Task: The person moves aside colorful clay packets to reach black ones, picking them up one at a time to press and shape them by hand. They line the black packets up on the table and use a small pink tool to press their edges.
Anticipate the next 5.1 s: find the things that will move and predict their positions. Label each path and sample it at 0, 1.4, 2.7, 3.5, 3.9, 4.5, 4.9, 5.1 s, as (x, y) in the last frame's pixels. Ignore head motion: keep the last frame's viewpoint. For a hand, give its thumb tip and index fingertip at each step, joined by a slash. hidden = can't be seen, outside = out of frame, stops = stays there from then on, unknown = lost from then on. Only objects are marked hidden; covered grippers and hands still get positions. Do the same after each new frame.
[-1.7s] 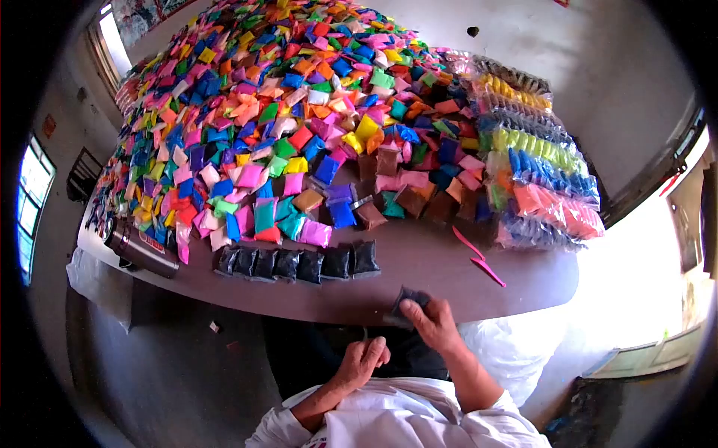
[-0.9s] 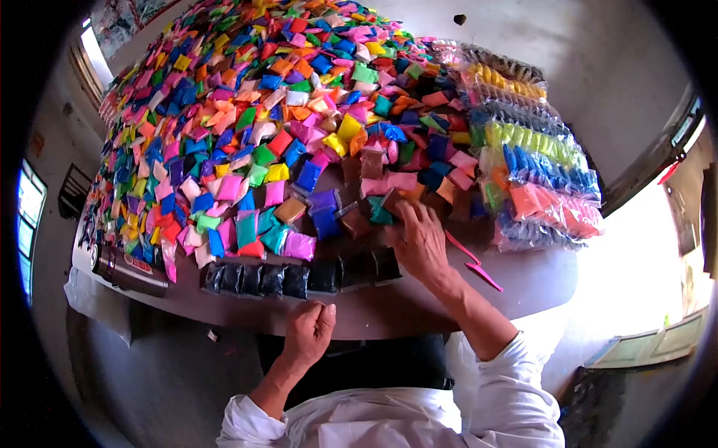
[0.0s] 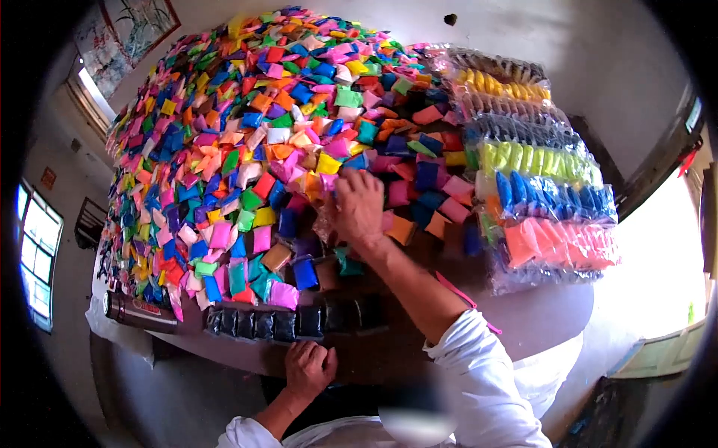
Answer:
black clay packet: hidden hidden (174, 215) (188, 213) (318, 260) (357, 249) (361, 242) (354, 244)
left hand: (332, 348)/(323, 358) (438, 365)/(437, 358) (426, 377)/(433, 369) (422, 375)/(431, 367) (423, 367)/(416, 365) (407, 349)/(402, 357) (342, 254)/(355, 271) (357, 266)/(363, 268)
right hand: (332, 200)/(337, 183) (328, 188)/(342, 181) (198, 218)/(189, 209) (201, 203)/(208, 215) (341, 258)/(336, 262) (371, 255)/(375, 232) (373, 250)/(380, 245) (366, 256)/(376, 254)

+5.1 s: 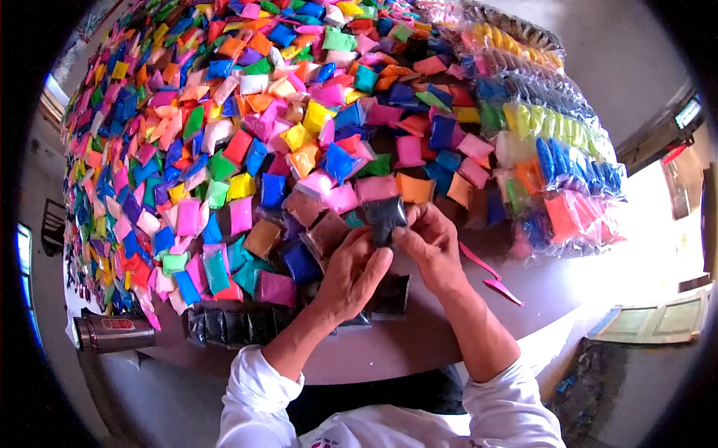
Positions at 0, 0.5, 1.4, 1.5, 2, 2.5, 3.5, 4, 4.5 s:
black clay packet: (385, 221) (386, 239) (388, 245) (389, 245) (389, 245) (385, 242) (386, 243) (382, 240) (382, 252)
left hand: (387, 248)/(388, 247) (385, 261)/(380, 253) (382, 264)/(379, 255) (383, 265)/(384, 251) (379, 260)/(379, 257) (381, 262)/(378, 258) (380, 261)/(377, 264) (375, 258)/(377, 260) (382, 265)/(389, 261)
right hand: (395, 234)/(407, 230) (383, 244)/(379, 229) (385, 241)/(382, 241) (384, 240)/(382, 241) (381, 245)/(385, 251) (381, 244)/(385, 250) (398, 226)/(393, 230) (391, 236)/(380, 232) (396, 242)/(384, 223)

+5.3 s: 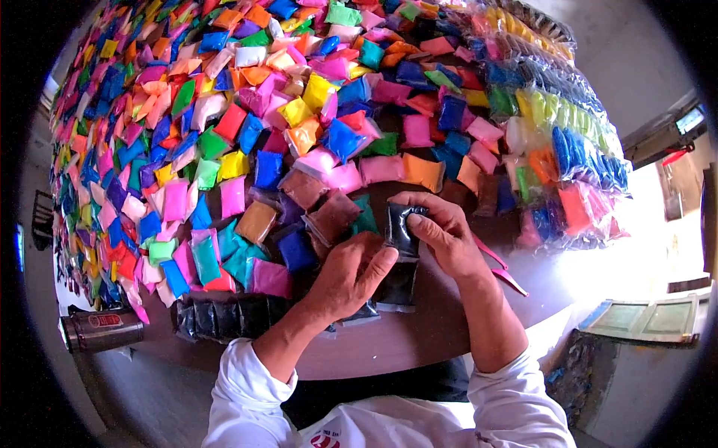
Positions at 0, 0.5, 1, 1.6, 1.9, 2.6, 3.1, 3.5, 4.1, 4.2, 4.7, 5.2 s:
black clay packet: (404, 228) (404, 231) (407, 226) (407, 227) (404, 229) (417, 225) (445, 235) (436, 282) (445, 288) (443, 284) (438, 287) (432, 288)
left hand: (393, 249)/(383, 255) (394, 254)/(387, 252) (393, 255)/(386, 255) (397, 256)/(393, 252) (395, 255)/(387, 257) (396, 255)/(386, 260) (394, 253)/(384, 263) (398, 258)/(388, 261) (424, 301)/(407, 296) (428, 311)/(412, 305) (462, 377)/(444, 371) (431, 378)/(422, 370)
right hand: (414, 215)/(394, 207) (394, 232)/(391, 222) (393, 230)/(396, 239) (389, 235)/(399, 246) (391, 230)/(400, 241) (395, 228)/(403, 236) (430, 228)/(444, 214) (426, 281)/(449, 258) (469, 268)/(462, 261) (456, 270)/(453, 262) (463, 271)/(457, 263) (430, 298)/(438, 275)

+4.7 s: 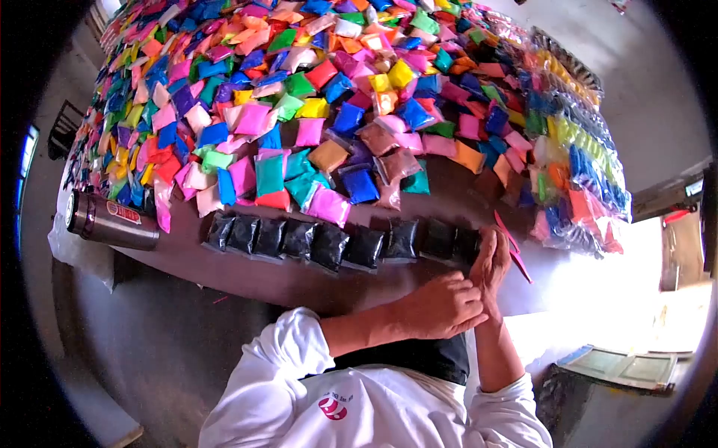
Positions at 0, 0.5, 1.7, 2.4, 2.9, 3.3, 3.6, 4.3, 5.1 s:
black clay packet: hidden hidden (147, 203) (147, 203) (147, 203) (147, 203) (147, 203) (141, 181) (423, 246)
left hand: (484, 321)/(468, 315) (450, 327)/(443, 319) (435, 328)/(446, 312) (431, 340)/(444, 319) (437, 331)/(448, 311) (430, 350)/(441, 329) (416, 363)/(428, 344) (410, 364)/(419, 347) (439, 327)/(432, 326)
right hand: (491, 234)/(485, 230) (467, 243)/(477, 225) (303, 277)/(291, 251) (261, 263)/(245, 239) (258, 263)/(245, 239) (166, 206)/(152, 190) (139, 192)/(135, 189) (145, 187)/(146, 168) (431, 252)/(424, 235)

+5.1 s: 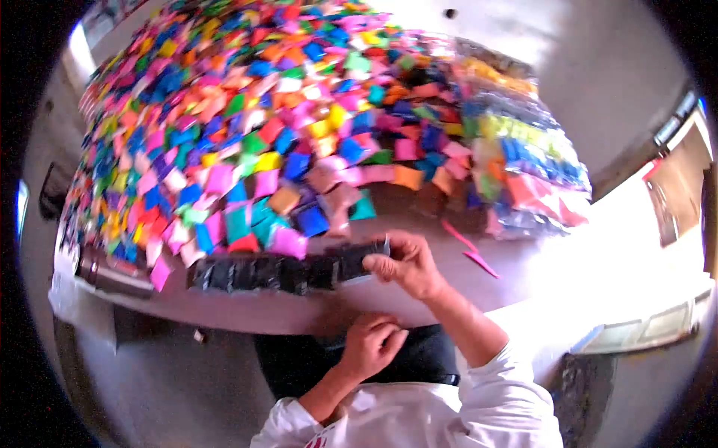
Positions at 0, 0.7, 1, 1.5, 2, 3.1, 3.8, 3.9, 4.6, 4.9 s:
black clay packet: (362, 259) (391, 312) (395, 315) (404, 318) (404, 317) (378, 341) (368, 333) stops
small pink sculpting tool: (482, 264) (482, 264) (482, 264) (482, 264) (482, 264) (477, 260) (398, 316) (384, 329) (376, 328) (373, 326)
left hand: (403, 332)/(397, 332) (392, 326)/(388, 324) (387, 324)/(384, 328) (400, 331)/(395, 319) (401, 331)/(395, 321) (369, 346)/(382, 358) (354, 337)/(373, 343) stops
right hand: (368, 262)/(363, 250) (410, 336)/(409, 322) (431, 315)/(418, 310) (414, 324)/(411, 317) (412, 318)/(409, 316) (481, 264)/(484, 259) (404, 324)/(406, 323) (395, 336)/(396, 332) (386, 335)/(392, 335) (385, 333)/(391, 329)

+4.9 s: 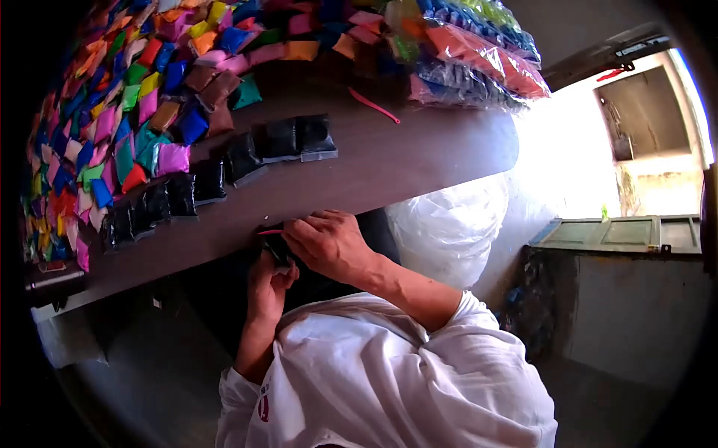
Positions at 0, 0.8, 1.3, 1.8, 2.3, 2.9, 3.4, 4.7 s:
black clay packet: (276, 246) hidden hidden hidden hidden (323, 168) (352, 202) (346, 188)
small pink sculpting tool: (276, 232) (257, 243) hidden hidden hidden (286, 120) (339, 156) (348, 160)
left hand: (262, 252)/(284, 254) (288, 264)/(277, 241) (284, 285)/(286, 286) (355, 217)/(342, 215) (358, 307)/(356, 283) (184, 218)/(270, 208) (148, 226)/(236, 193) (160, 236)/(248, 198)
right hand: (290, 239)/(296, 232) (267, 245)/(275, 233) (252, 233)/(258, 217) (237, 271)/(224, 253) (218, 93)/(226, 74) (304, 128)/(309, 125) (347, 160)/(350, 167) (235, 301)/(244, 219)

